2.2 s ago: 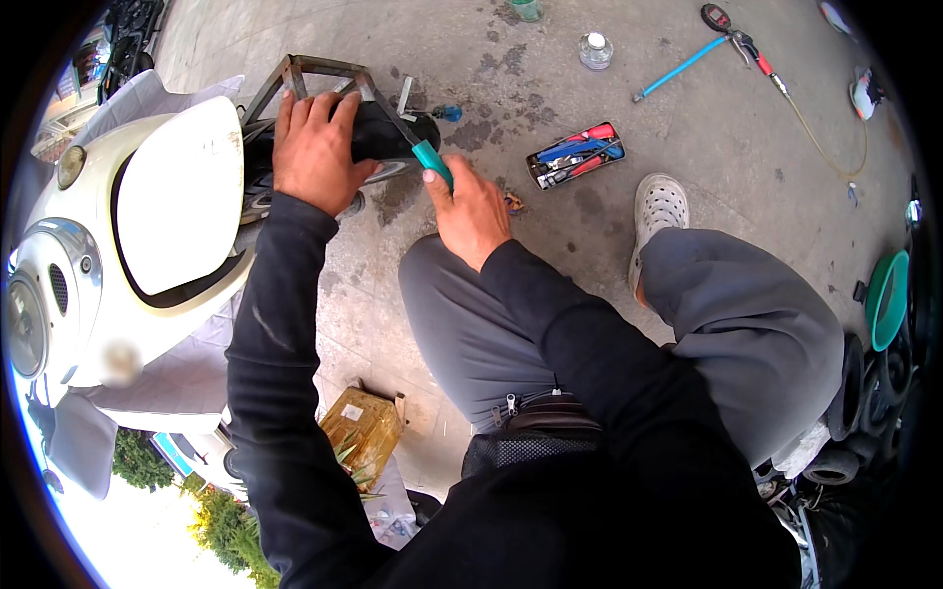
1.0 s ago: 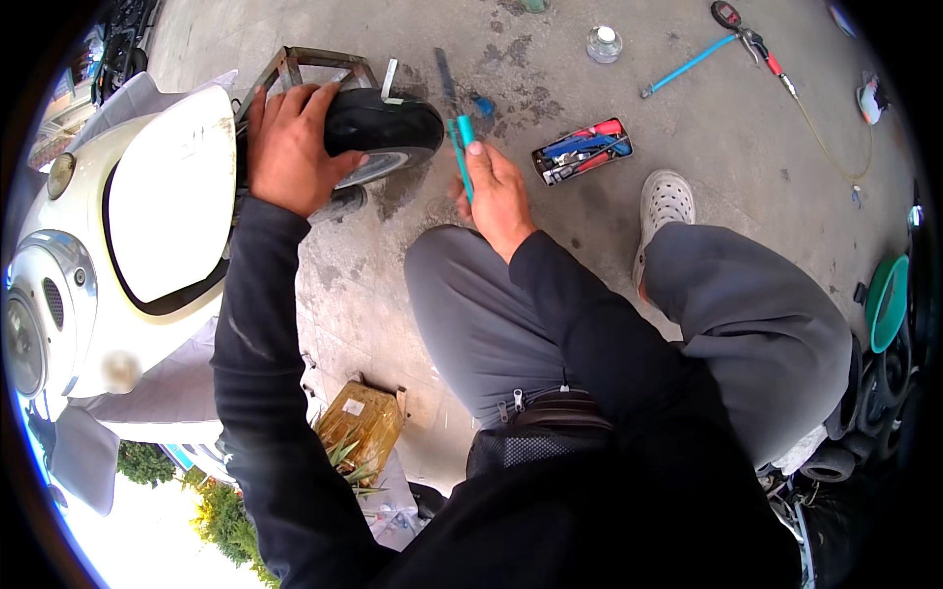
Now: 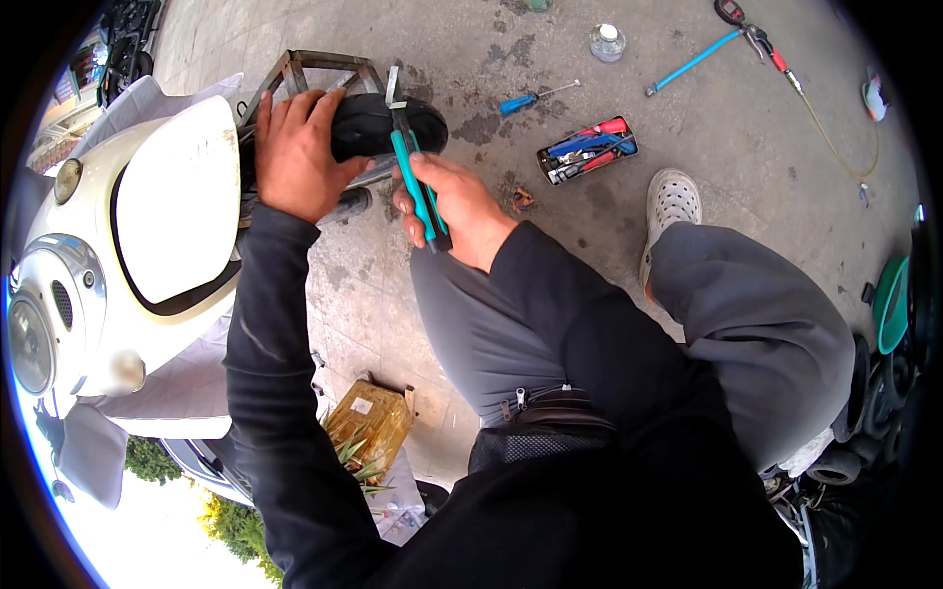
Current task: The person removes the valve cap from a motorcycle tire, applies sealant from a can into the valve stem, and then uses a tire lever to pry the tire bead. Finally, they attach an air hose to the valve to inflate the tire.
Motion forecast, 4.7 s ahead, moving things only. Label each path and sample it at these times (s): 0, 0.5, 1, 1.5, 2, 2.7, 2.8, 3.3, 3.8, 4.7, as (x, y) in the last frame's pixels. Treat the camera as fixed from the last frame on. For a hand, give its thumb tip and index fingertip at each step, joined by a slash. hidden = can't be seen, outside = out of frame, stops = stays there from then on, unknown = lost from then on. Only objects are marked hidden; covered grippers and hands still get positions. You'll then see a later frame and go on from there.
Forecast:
teal utility knife: (414, 174) (409, 180) (424, 153) (430, 142) (433, 132) (469, 118) (474, 110) (428, 121) (435, 113) (485, 114)
white tire plug stem: (392, 84) (382, 87) (383, 82) (383, 82) (383, 82) (383, 82) (383, 82) (383, 82) (383, 82) (469, 101)
left hand: (356, 156)/(340, 88) (357, 152)/(342, 87) (353, 158)/(335, 88) (353, 156)/(337, 86) (353, 156)/(335, 87) (341, 158)/(326, 89) (339, 156)/(324, 88) (345, 157)/(329, 88) (343, 158)/(329, 84) (343, 155)/(320, 65)
right hand: (415, 156)/(397, 177) (410, 158)/(395, 178) (429, 171)/(436, 139) (438, 162)/(444, 129) (448, 145)/(443, 123) (478, 122)/(474, 110) (479, 121)/(472, 115) (448, 132)/(447, 107) (454, 124)/(447, 107) (496, 131)/(495, 119)

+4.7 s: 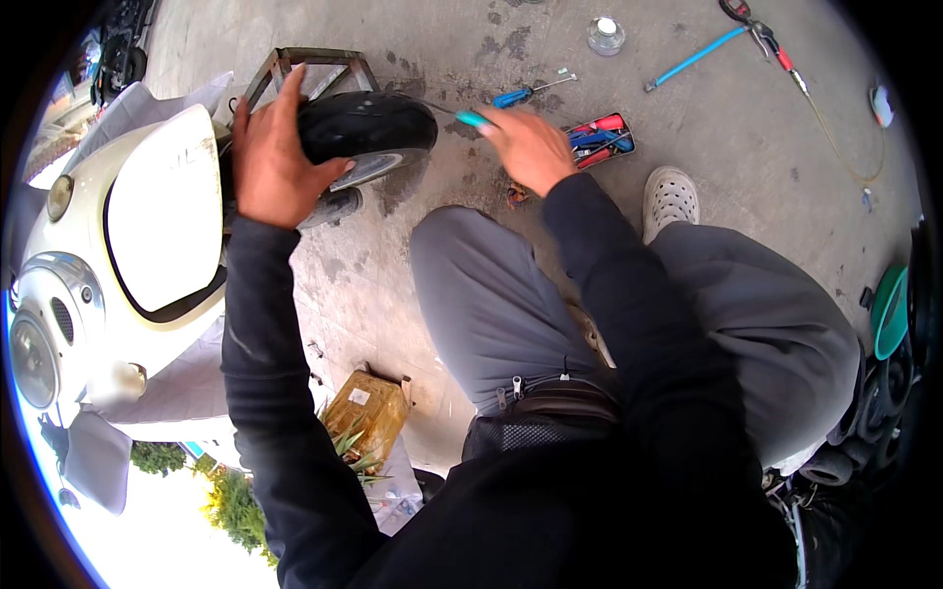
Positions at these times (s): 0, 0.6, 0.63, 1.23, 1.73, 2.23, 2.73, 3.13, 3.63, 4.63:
teal utility knife: (471, 119) (519, 169) (524, 171) (608, 172) (573, 153) (588, 155) stops
blue-handled tire plug tool: (522, 94) (522, 94) (522, 94) (522, 94) (522, 94) (522, 94) (487, 74) (424, 137) (551, 151) (542, 158)
white tire plug stem: (456, 101) (485, 104) stops
left hand: (331, 160)/(302, 72) (336, 157)/(336, 81) (339, 156)/(346, 83) (359, 202)/(336, 144) (417, 215)/(407, 213) (565, 239)/(528, 248) (538, 202)/(525, 185) (512, 253)/(508, 244) (548, 270)/(547, 275) (547, 179)/(510, 167)
right hand: (487, 130)/(486, 117) (521, 142)/(532, 185) (526, 146)/(535, 188) (610, 162)/(602, 148) (597, 154)/(590, 143) (548, 98)/(542, 82) (509, 87)/(492, 100) (451, 144)/(444, 155) (575, 149)/(566, 136) (721, 48)/(713, 21)

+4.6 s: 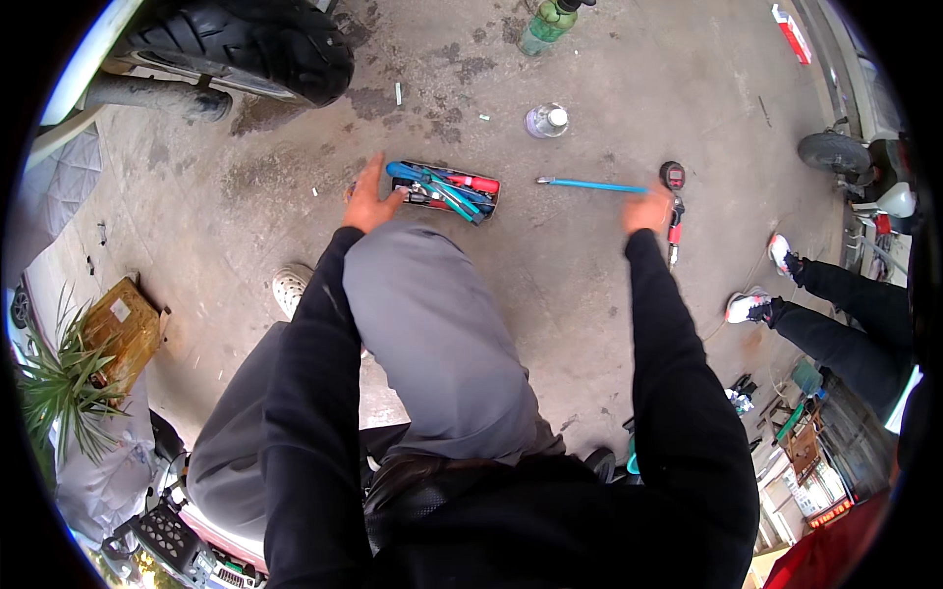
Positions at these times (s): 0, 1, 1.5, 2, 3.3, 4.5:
tire inflator gauge with blue hose: (673, 199) (791, 294) (686, 396) (253, 300) (269, 276) (264, 239)
left hand: (403, 189)/(379, 155) (310, 87)/(336, 75) (299, 98)/(333, 93) (266, 95)/(275, 101) (276, 93)/(274, 56) (260, 84)/(274, 52)
right hand: (636, 196)/(650, 176) (754, 351)/(755, 297) (595, 414)/(631, 359) (340, 316)/(295, 273) (327, 295)/(300, 265) (329, 250)/(301, 227)

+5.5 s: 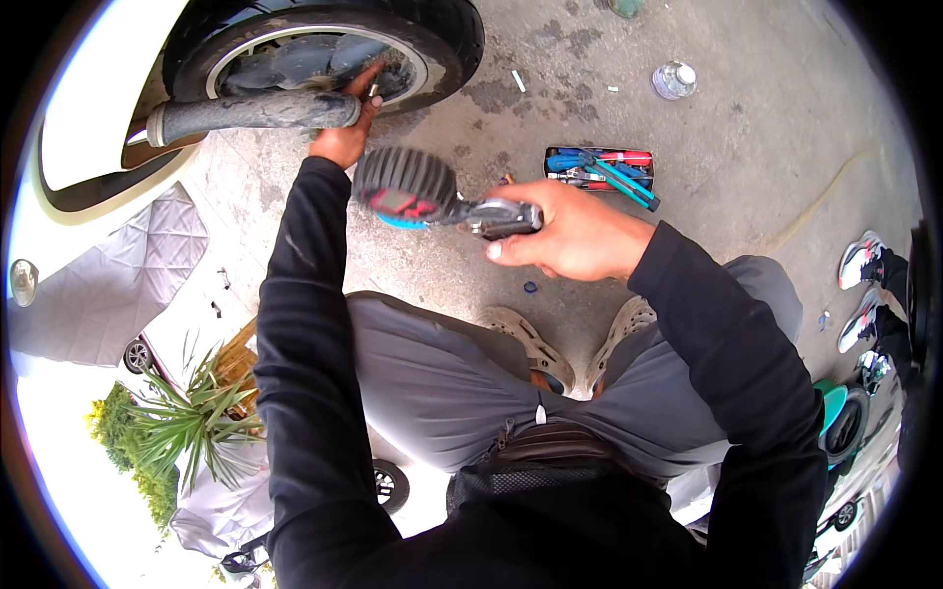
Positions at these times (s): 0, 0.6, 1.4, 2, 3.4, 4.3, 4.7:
right hand: (494, 255)/(479, 232) (486, 240)/(473, 239) (473, 239)/(486, 243) stops

